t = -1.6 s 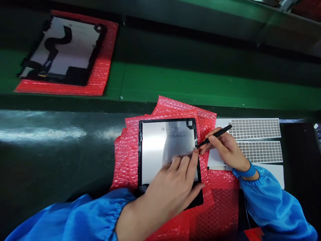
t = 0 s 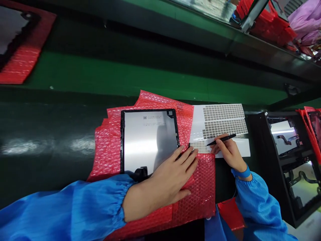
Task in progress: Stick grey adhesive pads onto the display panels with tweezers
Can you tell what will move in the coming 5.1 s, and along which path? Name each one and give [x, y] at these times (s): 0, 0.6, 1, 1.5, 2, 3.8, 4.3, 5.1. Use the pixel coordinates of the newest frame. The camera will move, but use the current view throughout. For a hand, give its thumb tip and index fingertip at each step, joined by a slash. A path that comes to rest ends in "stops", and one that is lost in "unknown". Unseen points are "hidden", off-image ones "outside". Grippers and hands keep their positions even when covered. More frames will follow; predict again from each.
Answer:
black tweezers: [222, 139] [219, 133] [144, 121] [142, 120] [146, 118] hidden hidden [227, 126]
display panel with flex cable: [286, 137] [286, 137] hidden hidden hidden [294, 145] [315, 144] [150, 152]
small grey adhesive pad: hidden [200, 143] [117, 139] [130, 136] hidden hidden hidden hidden
left hand: [192, 192]/[197, 160] [197, 202]/[200, 169] [164, 182]/[155, 143] [163, 193]/[155, 155] [152, 191]/[153, 151] [275, 142]/[266, 129] [296, 132]/[291, 126] [184, 123]/[180, 121]
right hand: [216, 140]/[214, 141] [216, 132]/[215, 135] [130, 120]/[139, 125] [130, 118]/[139, 124] [135, 114]/[144, 120] unknown

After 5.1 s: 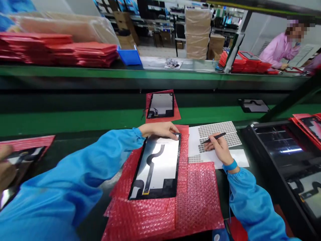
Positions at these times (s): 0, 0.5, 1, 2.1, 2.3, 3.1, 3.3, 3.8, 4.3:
black tweezers: [214, 138] [215, 141] [208, 136] [190, 138] [188, 142] [187, 141] [187, 142] [199, 138] [214, 154]
left hand: [180, 140]/[179, 139] [190, 167]/[193, 153] [197, 167]/[195, 149] [177, 176]/[179, 160] [178, 177]/[179, 160] [177, 174]/[178, 160] [177, 174]/[178, 159] [178, 173]/[177, 155] [197, 198]/[199, 168]
right hand: [210, 136]/[209, 138] [210, 140]/[211, 143] [203, 136]/[206, 139] [184, 138]/[187, 142] [183, 141]/[186, 145] [182, 141]/[184, 146] [182, 142]/[184, 146] [194, 137]/[197, 141] [209, 154]/[209, 157]

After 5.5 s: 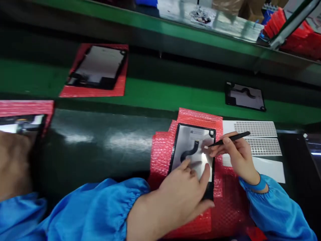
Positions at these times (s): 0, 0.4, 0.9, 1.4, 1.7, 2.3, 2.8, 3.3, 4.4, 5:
black tweezers: [229, 139] [193, 134] [192, 134] [220, 133] [227, 144] [235, 144] [208, 166] [208, 169] [252, 143] [251, 143]
display panel with flex cable: [192, 161] [192, 161] [192, 161] [192, 162] [195, 166] [171, 90] [108, 72] stops
display panel with flex cable: [245, 96] [245, 96] [245, 96] [245, 96] [245, 96] [245, 96] [208, 93] [209, 91] [188, 158] [186, 154]
red bubble wrap bag: [197, 154] [197, 154] [197, 154] [197, 154] [201, 156] [179, 83] [116, 68] stops
small grey adhesive pad: [206, 147] [175, 144] [176, 144] [178, 143] hidden hidden hidden hidden hidden hidden
left hand: [212, 204]/[207, 165] [193, 194]/[193, 156] [192, 190]/[193, 156] [177, 147]/[170, 151] [183, 152]/[176, 150] [167, 68]/[161, 62] [196, 81]/[191, 78] [204, 75]/[200, 75] [208, 179]/[213, 165] [223, 187]/[221, 156]
right hand: [222, 138]/[221, 140] [185, 132]/[186, 136] [184, 132]/[185, 137] [216, 129]/[214, 133] [226, 142]/[221, 142] [236, 142]/[227, 141] [206, 170]/[195, 164] [203, 175]/[197, 169] [248, 142]/[244, 143] [247, 142]/[244, 143]

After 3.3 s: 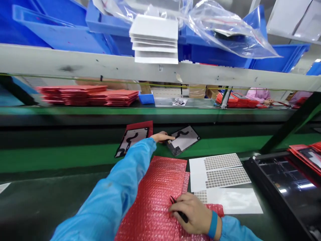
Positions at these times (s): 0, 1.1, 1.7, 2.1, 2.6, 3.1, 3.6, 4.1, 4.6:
black tweezers: [179, 209] [217, 173] [215, 172] [212, 168] [191, 171] [190, 172] [190, 173] [214, 181] [219, 184]
display panel with flex cable: [183, 140] [160, 200] [160, 196] stops
small grey adhesive pad: hidden hidden hidden [202, 177] [179, 184] stops
left hand: [175, 132]/[173, 131] [174, 217]/[180, 201] [198, 232]/[195, 194] outside/[196, 203] [185, 217]/[181, 192] [184, 214]/[180, 190] [185, 212]/[179, 188] [184, 204]/[179, 186] outside/[206, 216]
right hand: [172, 216]/[167, 212] [212, 172]/[213, 175] [210, 172]/[213, 175] [208, 165]/[211, 168] [186, 172]/[188, 175] [185, 173]/[187, 176] [185, 173]/[186, 176] [209, 183]/[210, 184] [214, 186]/[214, 187]

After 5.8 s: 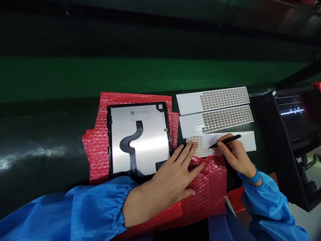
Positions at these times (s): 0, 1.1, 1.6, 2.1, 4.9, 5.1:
black tweezers: [225, 141] [129, 114] [127, 115] [129, 111] [229, 110] [224, 113]
display panel with flex cable: [297, 117] hidden hidden hidden hidden [116, 178]
small grey adhesive pad: [207, 149] [109, 130] [121, 131] hidden hidden hidden
left hand: [195, 192]/[205, 161] [155, 176]/[151, 139] [151, 179]/[149, 145] [141, 169]/[141, 146] unknown
right hand: [218, 143]/[216, 143] [111, 113]/[128, 116] [113, 116]/[126, 118] [111, 109]/[129, 114] [223, 105]/[216, 107] [220, 113]/[216, 113]

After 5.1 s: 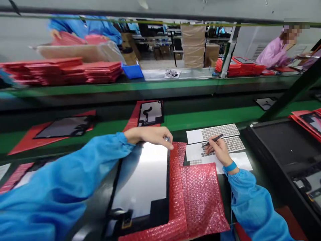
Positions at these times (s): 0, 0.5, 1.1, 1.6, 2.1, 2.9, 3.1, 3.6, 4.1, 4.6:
black tweezers: [213, 140] [214, 144] [211, 144] [205, 140] [184, 150] [184, 153] [185, 153] [198, 151] [207, 168] [217, 153]
display panel with flex cable: [140, 184] [157, 181] stops
small grey adhesive pad: hidden hidden hidden [197, 151] [175, 165] [175, 168] [177, 169] [177, 169] stops
left hand: [174, 149]/[169, 147] [189, 167]/[190, 153] [195, 182]/[195, 161] [190, 184]/[191, 169] [176, 184]/[178, 169] [175, 183]/[176, 170] [175, 183]/[176, 169] [176, 182]/[176, 167] [194, 185]/[195, 166] [199, 213]/[203, 186]
right hand: [209, 139]/[210, 141] [208, 142]/[211, 145] [207, 144]/[209, 147] [201, 141]/[203, 143] [179, 151]/[182, 154] [179, 154]/[181, 157] [178, 154]/[182, 157] [193, 152]/[196, 154] [205, 166]/[206, 168] [211, 153]/[214, 155]

